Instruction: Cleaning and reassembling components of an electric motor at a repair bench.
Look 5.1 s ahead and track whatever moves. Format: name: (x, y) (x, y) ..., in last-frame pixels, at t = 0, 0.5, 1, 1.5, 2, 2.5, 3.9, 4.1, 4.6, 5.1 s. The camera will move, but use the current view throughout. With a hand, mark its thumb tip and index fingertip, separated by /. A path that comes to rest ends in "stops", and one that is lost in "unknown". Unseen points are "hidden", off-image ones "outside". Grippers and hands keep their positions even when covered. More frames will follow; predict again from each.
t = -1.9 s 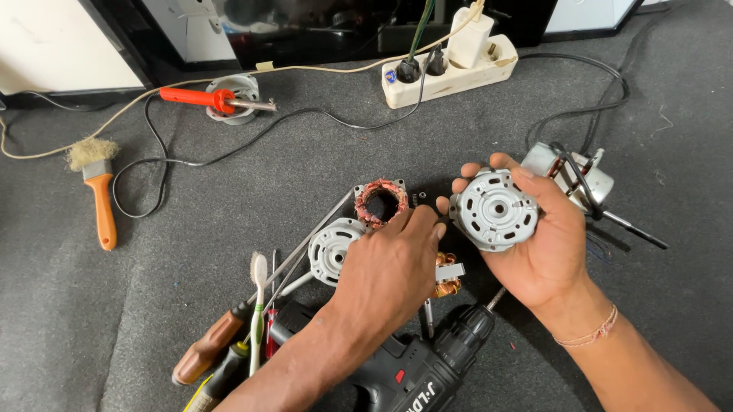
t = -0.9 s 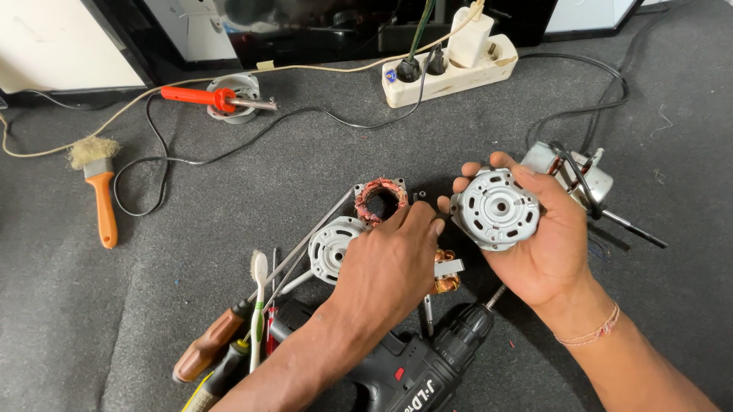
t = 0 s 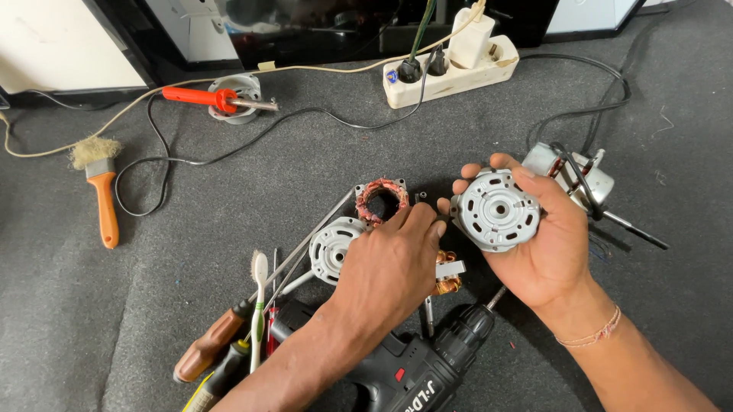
round silver motor housing: (497, 211) (496, 212) (498, 212) (499, 211) (500, 211) (514, 212) (502, 214) stops
right hand: (520, 178)/(499, 161) (518, 179)/(499, 162) (521, 177)/(499, 162) (522, 176)/(502, 160) (522, 175)/(503, 163) (543, 177)/(518, 158) (528, 182)/(502, 164) stops

